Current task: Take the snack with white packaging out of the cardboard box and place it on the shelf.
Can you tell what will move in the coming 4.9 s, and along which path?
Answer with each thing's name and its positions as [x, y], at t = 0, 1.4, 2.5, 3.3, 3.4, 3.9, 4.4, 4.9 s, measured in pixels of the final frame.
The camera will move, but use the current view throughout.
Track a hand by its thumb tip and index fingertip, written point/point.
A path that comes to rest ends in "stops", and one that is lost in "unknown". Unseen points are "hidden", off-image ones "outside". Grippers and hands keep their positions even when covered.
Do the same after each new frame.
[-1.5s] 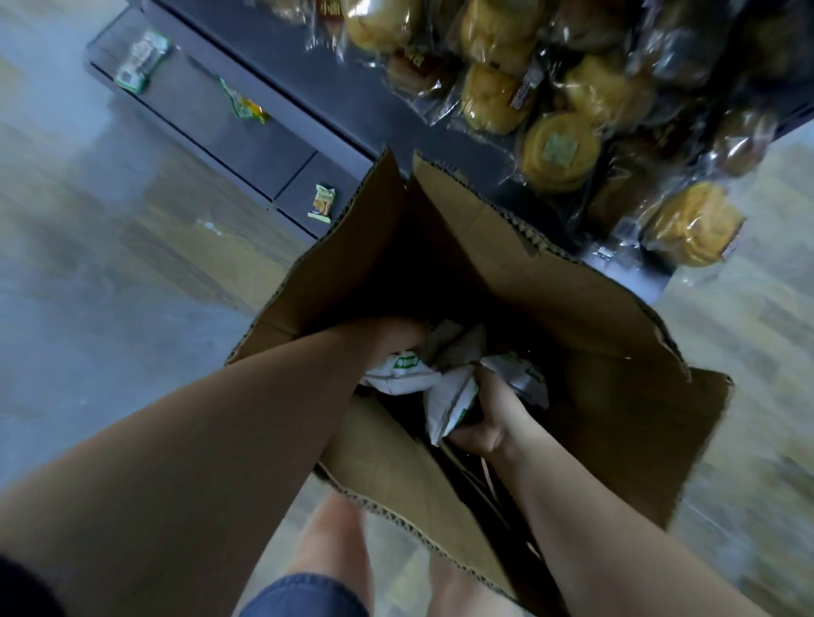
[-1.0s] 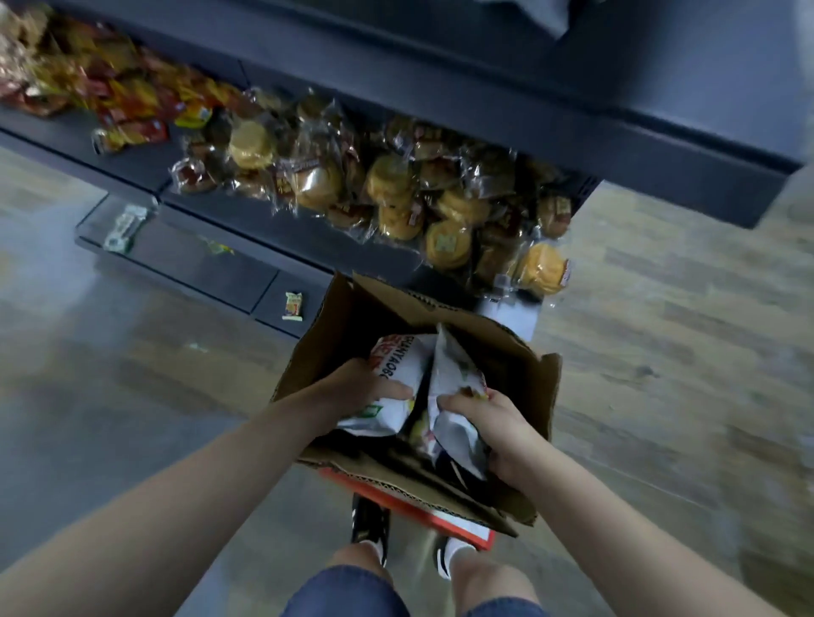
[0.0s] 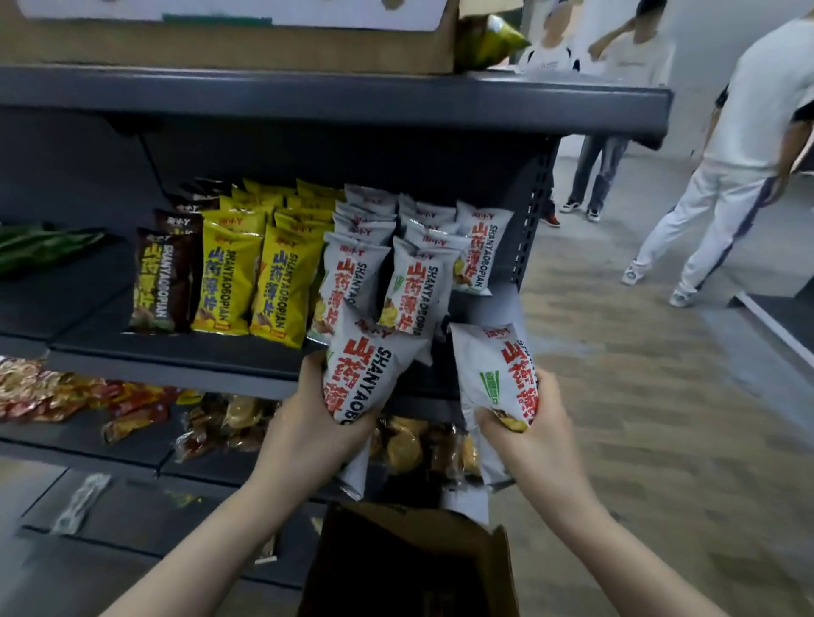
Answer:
white snack bag: [364, 378] [442, 312] [510, 272] [482, 266] [479, 267] [484, 269] stops
white snack bag: [497, 384] [484, 245] [476, 219] stops
left hand: [380, 407]/[341, 366] [475, 321]/[429, 295] [519, 289]/[476, 255] [491, 301]/[449, 291] [495, 306]/[458, 301] [496, 333]/[471, 291] [430, 334]/[394, 277] [422, 324]/[379, 277]
right hand: [480, 412]/[504, 384] [480, 268]/[508, 234] [504, 257]/[506, 256] [467, 247]/[486, 237] [467, 267]/[482, 243] [496, 274]/[512, 254] [418, 297]/[435, 270] [402, 305]/[429, 279]

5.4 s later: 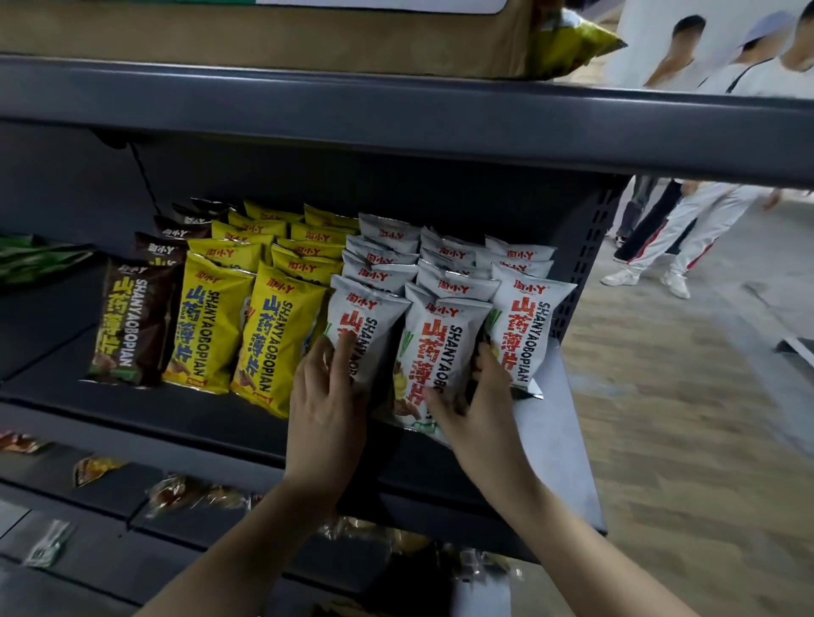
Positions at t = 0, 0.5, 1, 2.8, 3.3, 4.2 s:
white snack bag: hidden hidden outside outside outside [429, 537]
left hand: [360, 390]/[344, 333] [382, 371]/[352, 310] [383, 501]/[402, 470] outside outside [393, 413]/[403, 439]
right hand: [416, 383]/[463, 336] [402, 400]/[466, 331] [553, 459]/[532, 459] outside outside [371, 611]/[427, 491]

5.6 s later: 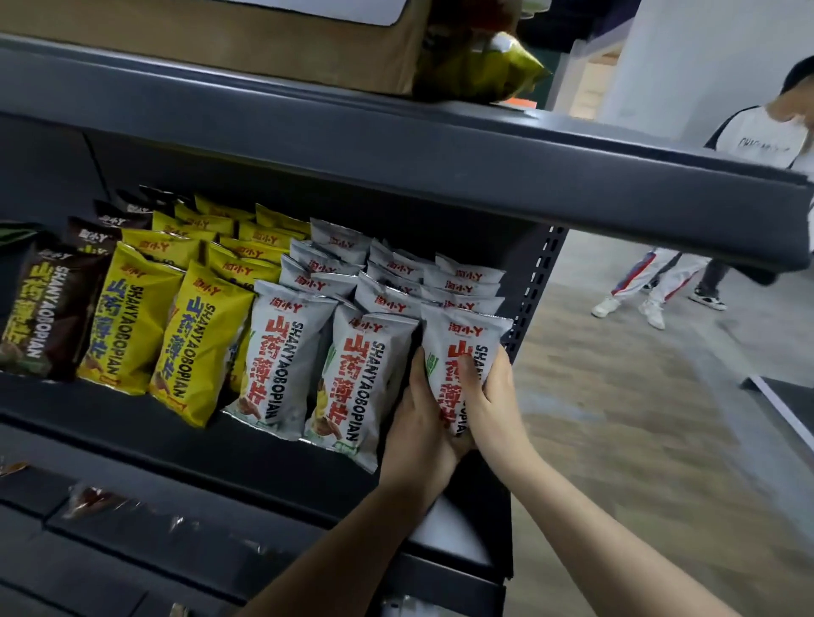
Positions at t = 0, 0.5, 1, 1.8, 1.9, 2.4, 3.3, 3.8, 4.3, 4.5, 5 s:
white snack bag: [359, 384] [359, 384] [365, 374] [367, 369] [365, 367] [361, 377] stops
yellow snack bag: [201, 343] [201, 343] [201, 343] [201, 343] [201, 343] [217, 336] [215, 334] [210, 336] [210, 330] [205, 332] [202, 337]
yellow snack bag: [130, 318] [130, 318] [130, 318] [130, 318] [130, 318] [130, 318] [130, 318] [141, 313] [159, 313] [152, 312] [127, 309]
left hand: [482, 419]/[419, 344] [459, 426]/[414, 363] [351, 423]/[324, 367] [262, 402]/[245, 337] [276, 403]/[250, 339] [191, 401]/[170, 344] [177, 375]/[169, 355] [123, 384]/[117, 336] [151, 379]/[114, 311] [161, 369]/[151, 291] [70, 350]/[79, 290]
right hand: [460, 348]/[463, 321] [445, 382]/[445, 365] [428, 418]/[448, 400] [330, 450]/[344, 369] [334, 444]/[348, 366] [290, 421]/[295, 371] [260, 395]/[263, 363] [170, 391]/[232, 350] [165, 373]/[238, 334] [166, 383]/[226, 332] [118, 383]/[153, 336]

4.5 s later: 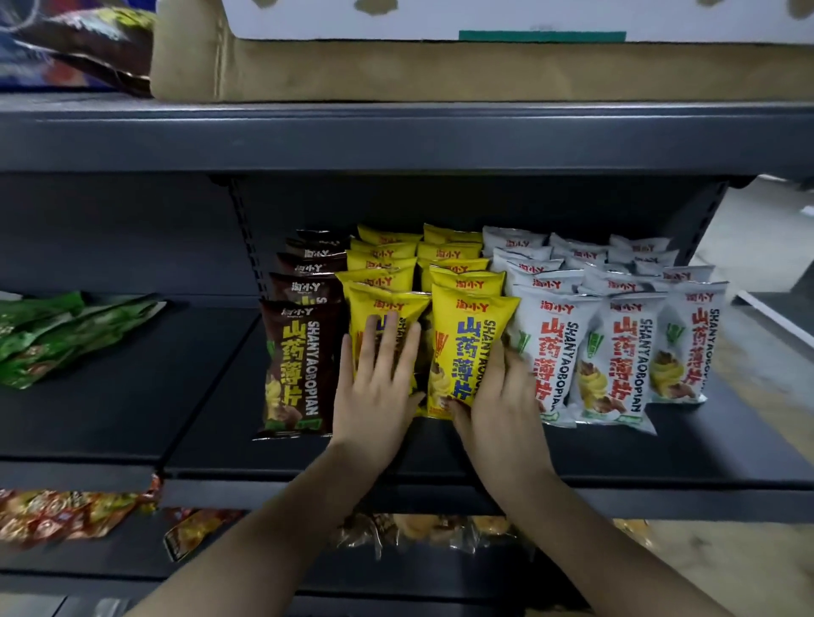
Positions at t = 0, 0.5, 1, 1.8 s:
left hand: [419, 396]/[404, 324] [369, 395]/[366, 336] [322, 354]/[292, 336] [319, 354]/[275, 339]
right hand: [447, 405]/[495, 344] [398, 418]/[415, 366] [360, 401]/[402, 337] [433, 387]/[470, 319]

